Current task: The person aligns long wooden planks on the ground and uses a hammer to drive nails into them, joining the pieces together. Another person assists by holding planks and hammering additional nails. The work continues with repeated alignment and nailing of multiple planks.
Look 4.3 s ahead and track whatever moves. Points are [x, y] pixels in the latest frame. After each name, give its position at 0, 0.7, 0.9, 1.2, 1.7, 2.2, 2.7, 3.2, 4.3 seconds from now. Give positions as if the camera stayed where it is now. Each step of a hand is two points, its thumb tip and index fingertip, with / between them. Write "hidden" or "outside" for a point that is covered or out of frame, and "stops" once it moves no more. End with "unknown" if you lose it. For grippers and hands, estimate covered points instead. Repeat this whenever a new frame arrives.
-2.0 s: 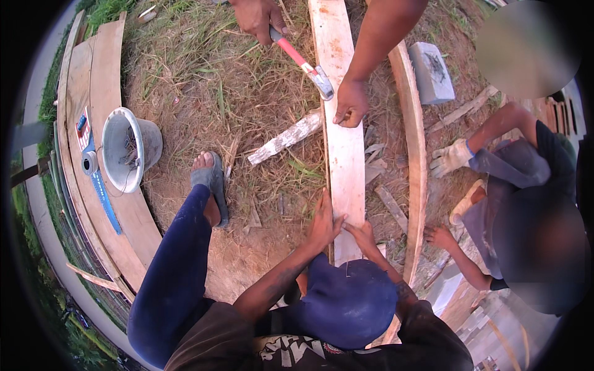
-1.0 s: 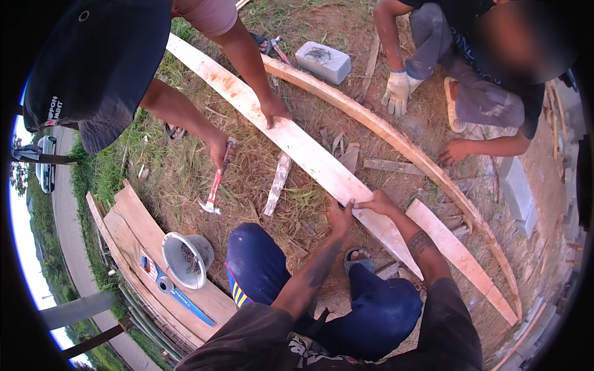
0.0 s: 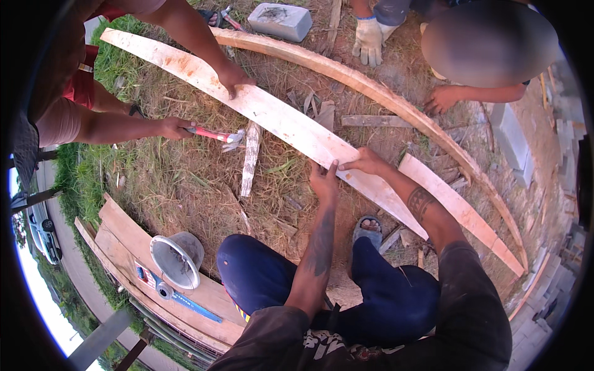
long pale wooden plank: [278, 121] [283, 122] [295, 127] [295, 132] [319, 146] [325, 152] [317, 144] [330, 149] [342, 149]
thin rough wooden pole: hidden hidden hidden hidden [448, 252] [448, 252] [448, 252] [448, 252] [456, 235]
left hand: [336, 161]/[323, 152] [330, 161]/[322, 155] [343, 171]/[335, 164] [370, 191]/[368, 195] [363, 189]/[362, 194] [359, 188]/[357, 191] [364, 188]/[364, 192] [390, 217]/[390, 197] [395, 200]/[418, 179]
right hand: [342, 169]/[345, 160] [336, 169]/[343, 160] [338, 169]/[346, 161] [333, 167]/[345, 160] [343, 162]/[356, 150] [409, 210]/[417, 213] [399, 232]/[422, 200] [400, 228]/[422, 203] [417, 221]/[432, 211]

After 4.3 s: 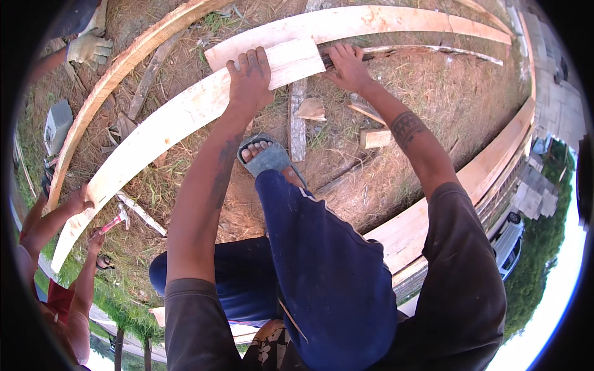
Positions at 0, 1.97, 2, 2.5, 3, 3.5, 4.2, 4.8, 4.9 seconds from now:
long pale wooden plank: [153, 134] [138, 151] [138, 152] [145, 144] [155, 137] [147, 142] [141, 147] [148, 140] [147, 141]
thin rough wooden pole: [371, 53] [369, 53] [368, 54] [365, 53] [368, 50] [366, 52] [358, 51] stops
left hand: [264, 91]/[258, 48] [282, 84]/[266, 45] [281, 84]/[265, 45] [275, 83]/[264, 44] [271, 86]/[262, 46] [277, 83]/[266, 45] [278, 84]/[267, 45] [273, 84]/[265, 46] [272, 84]/[264, 46]
right hand: [321, 78]/[326, 52] [329, 71]/[337, 48] [328, 71]/[336, 48] [321, 74]/[331, 48] [323, 72]/[330, 50] [323, 72]/[333, 48] [329, 68]/[336, 46] [319, 70]/[330, 50] [321, 65]/[329, 50]

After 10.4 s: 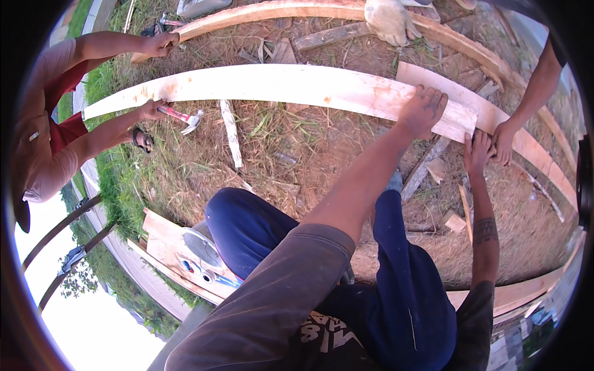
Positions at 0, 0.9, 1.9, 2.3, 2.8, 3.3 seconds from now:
long pale wooden plank: [272, 83] [264, 82] [227, 69] stops
thin rough wooden pole: [493, 149] [476, 145] [429, 116] [405, 108] stops
left hand: [430, 129]/[442, 93] [379, 120]/[387, 76] [307, 95]/[305, 47] [332, 96]/[322, 49] [340, 98]/[329, 52] [338, 97]/[327, 50]
right hand: [467, 134]/[476, 130] [422, 129]/[434, 120] [390, 115]/[407, 99] [354, 113]/[364, 66] [345, 99]/[353, 54] [344, 99]/[339, 59]

